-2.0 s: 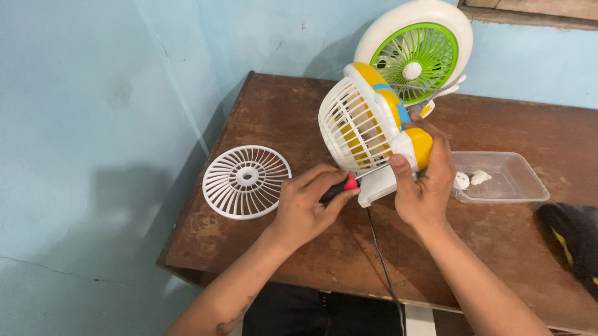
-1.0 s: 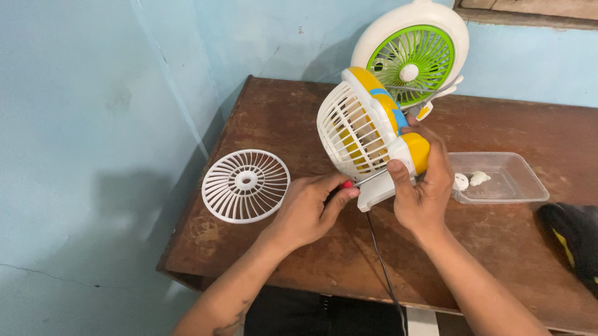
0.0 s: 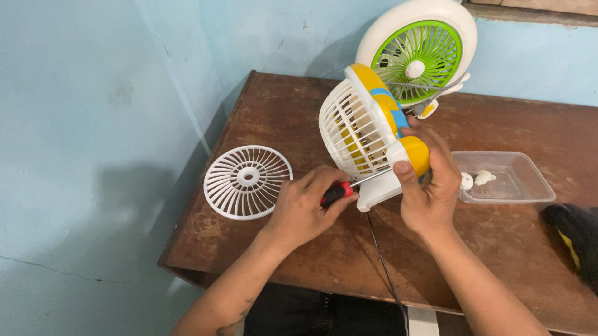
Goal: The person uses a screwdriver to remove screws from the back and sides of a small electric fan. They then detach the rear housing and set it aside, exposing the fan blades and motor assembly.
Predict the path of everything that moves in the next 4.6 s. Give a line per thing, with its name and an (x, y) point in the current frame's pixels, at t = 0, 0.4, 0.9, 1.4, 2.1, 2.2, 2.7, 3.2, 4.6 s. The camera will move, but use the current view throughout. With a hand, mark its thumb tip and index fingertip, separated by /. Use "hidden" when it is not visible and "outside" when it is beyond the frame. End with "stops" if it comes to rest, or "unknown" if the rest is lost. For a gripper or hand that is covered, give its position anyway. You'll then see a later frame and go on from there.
red and black screwdriver: (345, 189) (318, 200) (351, 178) (343, 185) (342, 180) (344, 178) (346, 184) (389, 162) (344, 177)
white fan housing with blades and motor: (356, 133) (345, 142) (338, 132) (338, 130) (345, 137) (343, 140) (382, 151) (390, 142) (373, 142)
yellow and blue fan cover: (391, 108) (373, 120) (376, 120) (390, 113) (373, 117) (371, 120) (402, 100) (417, 93) (401, 100)
left hand: (358, 198)/(346, 174) (327, 203)/(319, 202) (385, 187)/(376, 154) (373, 195)/(368, 166) (374, 185)/(366, 155) (380, 181)/(369, 148) (352, 192)/(346, 172) (380, 184)/(377, 171) (352, 192)/(344, 172)
right hand: (396, 159)/(406, 132) (391, 167)/(387, 141) (392, 174)/(385, 153) (381, 188)/(380, 163) (386, 174)/(380, 155) (390, 167)/(383, 149) (446, 123)/(426, 117) (472, 123)/(448, 119) (431, 140)/(414, 125)

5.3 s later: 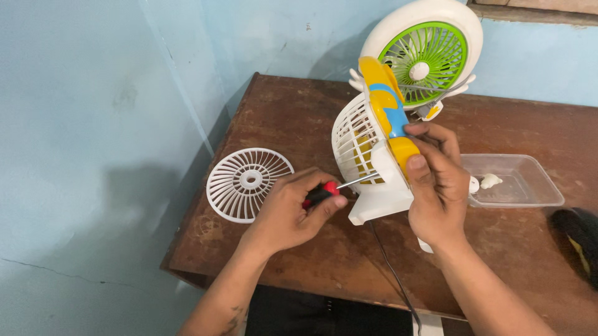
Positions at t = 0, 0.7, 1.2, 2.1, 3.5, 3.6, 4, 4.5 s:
left hand: (342, 202)/(336, 183) (336, 197)/(330, 189) (335, 200)/(322, 185) (334, 196)/(327, 182) (339, 205)/(328, 180) (339, 205)/(325, 183) (336, 208)/(330, 189) (333, 198)/(330, 184)

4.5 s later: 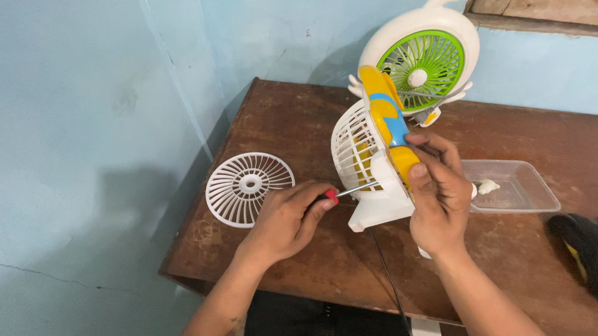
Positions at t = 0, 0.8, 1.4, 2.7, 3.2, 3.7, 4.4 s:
red and black screwdriver: (331, 195) (332, 202) (330, 206) (326, 210) (316, 223) (311, 199) (283, 203)
white fan housing with blades and motor: (359, 155) (359, 157) (356, 157) (352, 158) (355, 169) (349, 161) (326, 150)
yellow and blue fan cover: (389, 119) (384, 120) (380, 121) (372, 123) (371, 125) (391, 114) (379, 154)
left hand: (335, 203)/(332, 188) (340, 211)/(327, 193) (336, 215)/(333, 202) (341, 221)/(329, 202) (338, 225)/(334, 215) (316, 202)/(321, 186) (301, 191)/(313, 180)
right hand: (413, 168)/(401, 148) (416, 168)/(401, 148) (413, 172)/(396, 151) (406, 175)/(391, 155) (409, 177)/(393, 155) (418, 182)/(415, 161) (366, 187)/(367, 166)

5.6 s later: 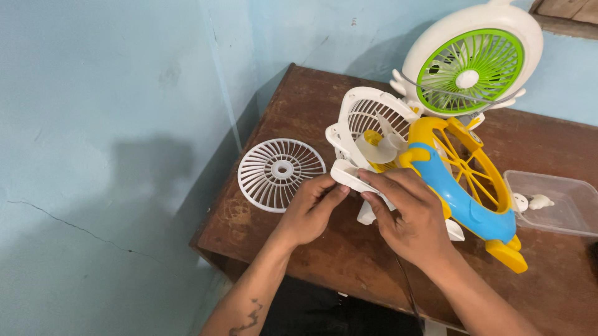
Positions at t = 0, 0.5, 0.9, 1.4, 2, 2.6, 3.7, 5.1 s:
red and black screwdriver: hidden (313, 189) (316, 203) (312, 179) (302, 195) (558, 226) (542, 222) (412, 228)
white fan housing with blades and motor: (372, 140) (376, 141) (372, 143) (384, 147) (384, 150) (394, 151) (394, 151) (416, 170)
yellow and blue fan cover: (462, 179) (462, 179) (462, 179) (462, 179) (462, 179) (550, 174) (504, 184) (305, 93)
left hand: (348, 186)/(356, 188) (356, 190)/(358, 183) (351, 190)/(352, 191) (337, 178)/(336, 167) (334, 187)/(306, 151) (573, 248)/(572, 219) (481, 224)/(483, 196) (312, 123)/(293, 105)
right hand: (365, 197)/(363, 171) (371, 196)/(374, 175) (367, 197)/(370, 178) (365, 209)/(364, 203) (355, 230)/(351, 221) (597, 218)/outside (501, 228)/(516, 211) (412, 238)/(405, 205)

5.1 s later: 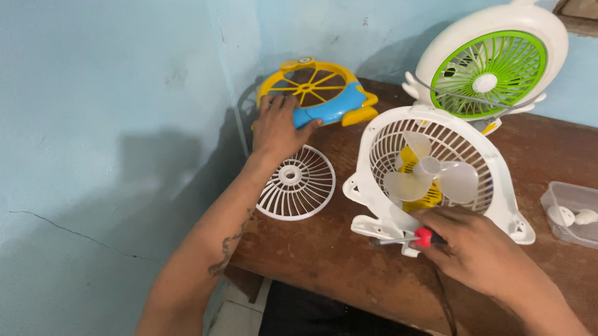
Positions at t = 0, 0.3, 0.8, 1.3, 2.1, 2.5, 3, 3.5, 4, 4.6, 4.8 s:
red and black screwdriver: (422, 238) (441, 254) (468, 171) (493, 168) (465, 157) (452, 158) (478, 140) (457, 163) (464, 163) (458, 161) (449, 164)
white fan housing with blades and motor: (428, 177) (441, 185) (437, 187) (451, 193) (444, 197) stops
yellow and blue fan cover: (312, 93) (335, 116) (338, 122) stops
left hand: (318, 125)/(298, 105) (326, 152)/(318, 124) (401, 167)/(395, 117) (412, 232)/(418, 173) (436, 179)/(447, 166) (434, 176)/(435, 163) (471, 208)/(503, 181) (357, 157)/(365, 140) (336, 107)/(337, 95) (372, 103)/(374, 83) (423, 143)/(439, 119)
right hand: (422, 248)/(415, 213) (434, 264)/(430, 228) (466, 191)/(471, 175) (499, 175)/(511, 142) (454, 169)/(467, 141) (439, 163)/(458, 135) (444, 160)/(457, 146) (430, 165)/(445, 159) (434, 173)/(449, 162) (431, 168)/(449, 160) (425, 173)/(442, 153)

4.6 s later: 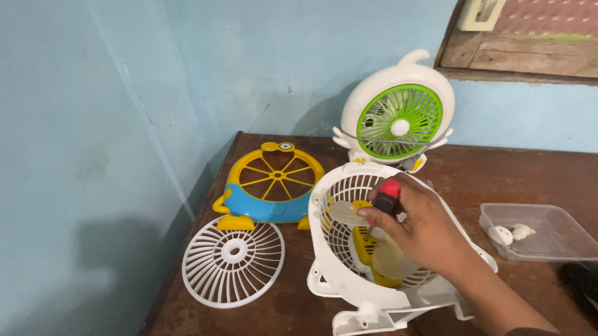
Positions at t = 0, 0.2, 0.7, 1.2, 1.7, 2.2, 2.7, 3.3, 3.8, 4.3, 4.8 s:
red and black screwdriver: (384, 203) (376, 209) (372, 199) (373, 185) (376, 183) (380, 186) (377, 193) (377, 187) (375, 187) (381, 193) (371, 191)
left hand: (300, 161)/(298, 143) (345, 196)/(354, 170) (375, 199)/(387, 157) (381, 187)/(385, 162) (388, 191)/(381, 167) (388, 190)/(390, 162) (378, 183)/(384, 154) (398, 199)/(385, 172) (393, 201)/(379, 176) (383, 191)/(394, 164) (395, 208)/(377, 176)
right hand: (362, 216)/(376, 204) (357, 222)/(367, 200) (367, 205)/(371, 190) (370, 208)/(376, 186) (372, 212)/(369, 193) (365, 217)/(378, 199) (371, 214)/(361, 199) (371, 216)/(370, 204) (364, 222)/(368, 187) (372, 219)/(363, 203) (365, 224)/(361, 193)

